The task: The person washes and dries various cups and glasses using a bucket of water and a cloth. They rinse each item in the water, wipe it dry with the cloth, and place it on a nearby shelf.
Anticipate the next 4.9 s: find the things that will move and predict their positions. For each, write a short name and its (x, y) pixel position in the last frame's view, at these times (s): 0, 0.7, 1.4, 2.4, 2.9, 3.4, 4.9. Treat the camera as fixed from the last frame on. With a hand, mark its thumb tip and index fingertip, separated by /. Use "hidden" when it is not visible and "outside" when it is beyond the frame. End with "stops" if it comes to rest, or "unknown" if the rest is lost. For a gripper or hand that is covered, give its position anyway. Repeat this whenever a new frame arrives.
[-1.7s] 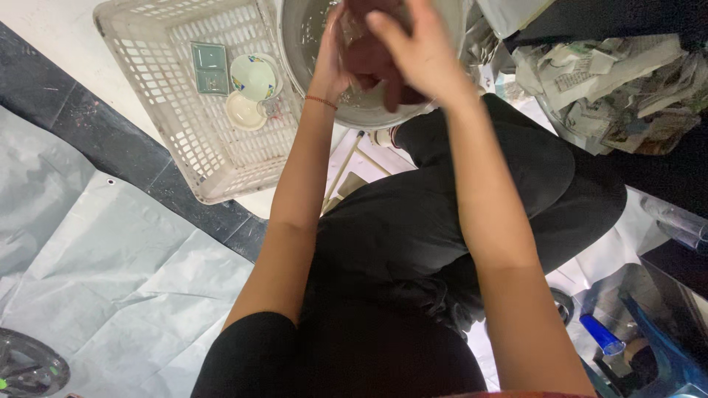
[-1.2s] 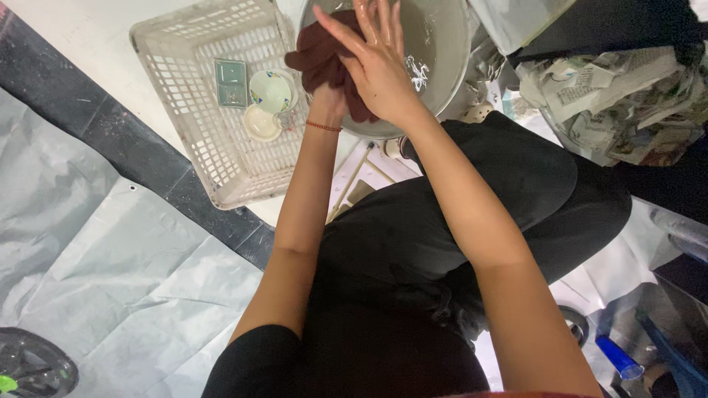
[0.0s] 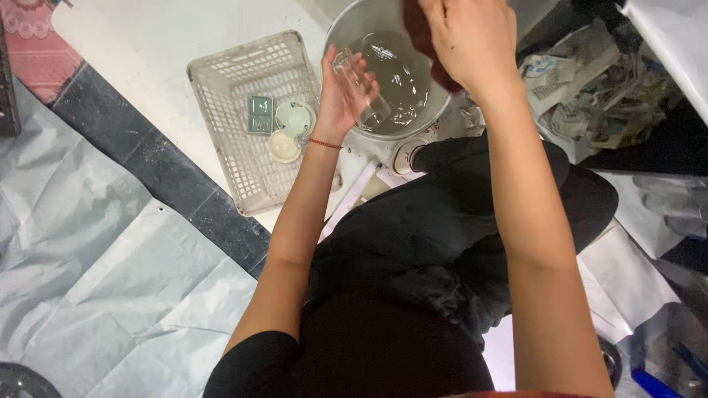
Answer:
maroon cloth: (426, 39) (405, 78) (378, 139) (435, 91) (409, 105) (398, 107) (431, 76)
tall clear drinking glass: (362, 87) (351, 113) (348, 140) (407, 88) hidden hidden hidden
left hand: (328, 49)/(357, 56) (323, 71)/(351, 84) (374, 111)/(380, 105) (399, 42)/(410, 45) (427, 83)/(439, 56) (432, 114)/(439, 73) (393, 72)/(418, 64)
right hand: outside/(441, 2) (403, 31)/(404, 25) (399, 136)/(418, 129) (419, 76)/(418, 66) (424, 110)/(449, 88) (418, 122)/(460, 65) (418, 120)/(458, 83)

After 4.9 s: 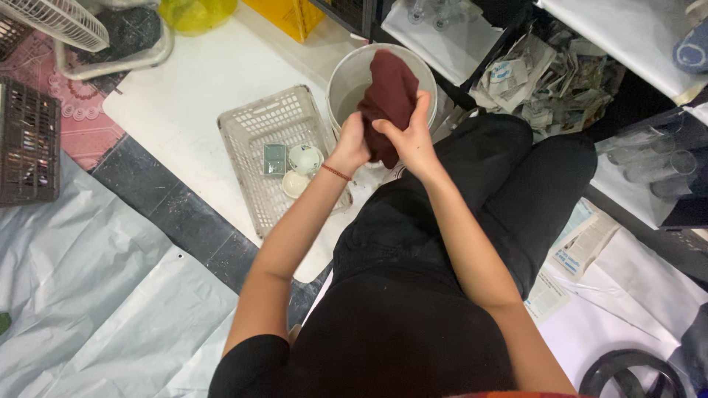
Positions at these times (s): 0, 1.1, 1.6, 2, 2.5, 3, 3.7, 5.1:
maroon cloth: (388, 99) (367, 111) (369, 119) (367, 117) (363, 116) (398, 142) (410, 139) (377, 114)
left hand: (364, 109)/(383, 101) (355, 83)/(365, 77) (355, 86)/(348, 95) (356, 103)/(364, 97) (350, 95)/(367, 90) (398, 116)/(394, 108) (423, 121)/(418, 112) (347, 86)/(370, 75)
right hand: (377, 122)/(404, 93) (393, 123)/(395, 119) (384, 126)/(397, 122) (396, 124)/(389, 122) (371, 135)/(384, 120) (424, 139)/(429, 143) (405, 200)/(404, 203) (373, 140)/(402, 99)

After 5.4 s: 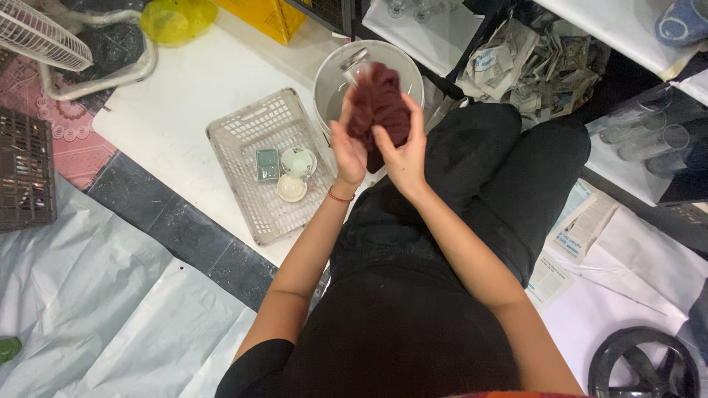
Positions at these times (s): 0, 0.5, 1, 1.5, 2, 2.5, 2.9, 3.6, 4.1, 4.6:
maroon cloth: (379, 108) (377, 124) (402, 127) (446, 125) (427, 93) (397, 129) (399, 141) (411, 136) (415, 148) (404, 153)
tall clear drinking glass: (361, 75) (346, 100) (355, 129) (359, 120) (359, 123) (361, 130) (378, 139) (388, 133) (392, 144) (388, 146)
left hand: (332, 118)/(358, 95) (363, 90)/(359, 90) (346, 105)/(357, 113) (325, 107)/(336, 110) (322, 108)/(334, 108) (333, 112)/(342, 116) (343, 112)/(349, 119) (355, 115)/(359, 123) (359, 118)/(365, 128) (351, 114)/(357, 124)
right hand: (376, 130)/(400, 94) (378, 143)/(397, 108) (459, 91)/(451, 101) (489, 66)/(486, 81) (442, 119)/(474, 76) (400, 155)/(401, 138) (407, 183)/(408, 166) (424, 148)/(404, 139) (422, 160)/(462, 127) (424, 176)/(428, 163)

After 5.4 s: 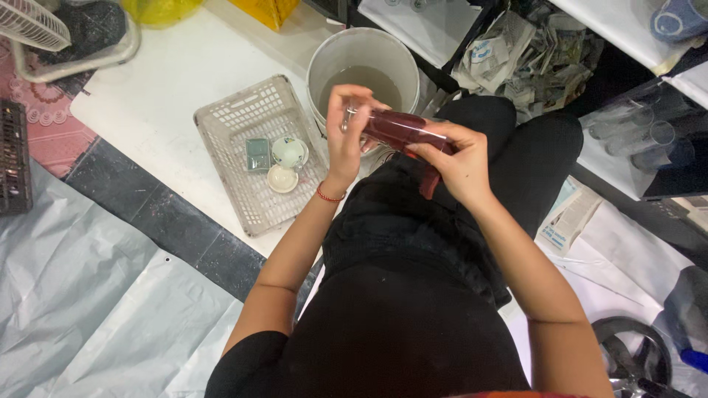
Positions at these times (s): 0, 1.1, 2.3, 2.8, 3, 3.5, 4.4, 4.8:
maroon cloth: (409, 134) (454, 147) (423, 123) (400, 143) (390, 144) (391, 148) (392, 147) (391, 154)
tall clear drinking glass: (387, 126) (360, 118) (368, 122) (374, 124) (374, 131) (374, 131) (383, 136) (377, 132)
left hand: (357, 103)/(368, 97) (319, 100)/(340, 101) (346, 109)/(378, 106) (329, 99)/(349, 101) (332, 98)/(345, 95) (344, 100)/(358, 92) (354, 113)/(363, 100) (355, 104)/(368, 95)
right hand: (416, 145)/(413, 130) (480, 109)/(478, 110) (455, 89)/(445, 87) (408, 168)/(407, 137) (394, 188)/(389, 149) (395, 185)/(388, 158) (412, 177)/(398, 156) (393, 165)/(386, 141)

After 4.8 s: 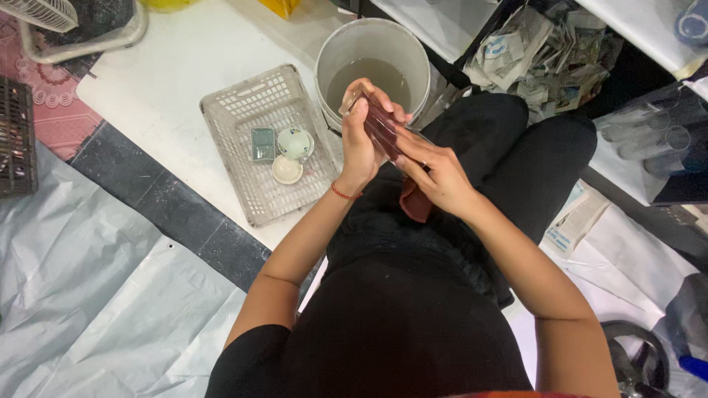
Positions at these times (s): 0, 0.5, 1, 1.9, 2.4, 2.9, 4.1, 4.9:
maroon cloth: (396, 149) (378, 130) (373, 126) (401, 114) (404, 157) (393, 149) (403, 129) (510, 168)
tall clear drinking glass: (382, 126) (373, 117) (371, 122) (398, 107) (382, 124) (377, 118) (383, 101) (453, 110)
left hand: (360, 97)/(373, 88) (333, 74)/(358, 84) (331, 87)/(345, 92) (355, 59)/(396, 64) (376, 101)/(374, 97) (364, 87)/(363, 86) (384, 86)/(374, 55) (449, 66)/(462, 67)
right hand: (397, 160)/(391, 135) (397, 153)/(386, 132) (398, 153)/(395, 132) (411, 149)/(415, 113) (413, 141)/(397, 134) (389, 174)/(397, 127) (405, 146)/(402, 115) (499, 174)/(524, 146)

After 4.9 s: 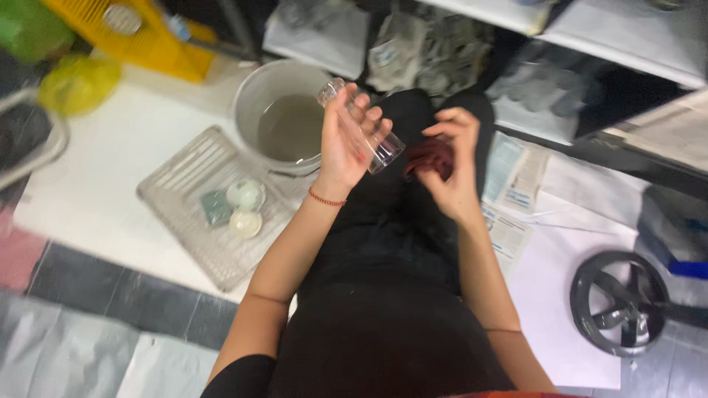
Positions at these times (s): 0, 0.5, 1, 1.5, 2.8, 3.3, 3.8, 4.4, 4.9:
maroon cloth: (429, 158) (534, 193) (544, 201) (540, 154) (555, 173) (548, 148) (523, 158) (514, 162) (515, 163)
tall clear drinking glass: (362, 126) (505, 149) (527, 185) (509, 153) (501, 147) (510, 143) (510, 145) (501, 145) (498, 142)
left hand: (340, 92)/(353, 88) (498, 127)/(501, 137) (520, 159)/(514, 167) (500, 143)/(502, 149) (500, 142)/(494, 139) (506, 140)/(502, 141) (510, 130)/(509, 135) (498, 136)/(500, 137) (496, 135)/(495, 130)
right hand: (424, 166)/(431, 135) (543, 175)/(539, 178) (557, 187)/(559, 190) (549, 141)/(554, 132) (538, 134)/(543, 140) (549, 137)/(566, 133) (541, 133)/(537, 137) (533, 135)/(528, 144) (534, 131)/(526, 142)

